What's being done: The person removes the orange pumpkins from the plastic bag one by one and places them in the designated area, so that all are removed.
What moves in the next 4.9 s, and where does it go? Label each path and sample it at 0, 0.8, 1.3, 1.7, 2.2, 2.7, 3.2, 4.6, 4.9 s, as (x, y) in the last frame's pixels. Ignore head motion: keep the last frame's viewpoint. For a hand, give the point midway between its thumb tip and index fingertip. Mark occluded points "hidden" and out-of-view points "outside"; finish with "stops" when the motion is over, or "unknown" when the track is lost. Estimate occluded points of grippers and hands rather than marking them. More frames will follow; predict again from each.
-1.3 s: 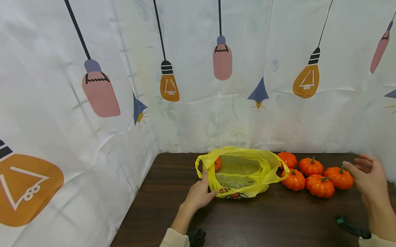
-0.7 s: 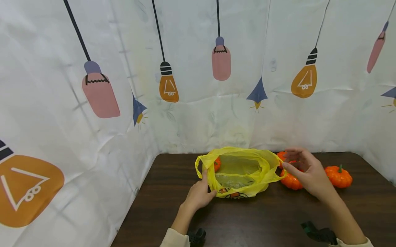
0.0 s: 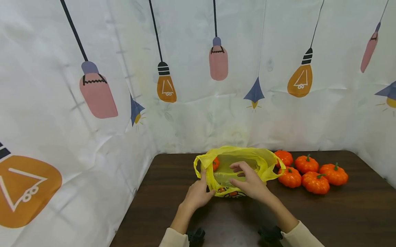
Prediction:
small orange pumpkin: (214, 164) (214, 164) (214, 162) (215, 162) (220, 164) (227, 166) (231, 169) (247, 172) (254, 167)
right hand: (224, 175) (212, 164) (208, 164) (209, 163) (216, 165) (221, 166) (225, 170) (242, 172) (249, 166)

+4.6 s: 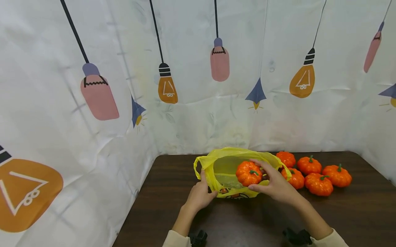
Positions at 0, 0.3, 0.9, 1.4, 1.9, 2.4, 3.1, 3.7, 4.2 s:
small orange pumpkin: (249, 174) (256, 168) (274, 159) (287, 155) (299, 156) (310, 158) (332, 167) (349, 176) (353, 184)
left hand: (204, 181) (204, 181) (203, 181) (203, 181) (203, 180) (203, 180) (206, 179) (206, 174) (204, 173)
right hand: (244, 174) (251, 168) (271, 159) (286, 155) (299, 154) (310, 155) (330, 165) (353, 174) (357, 183)

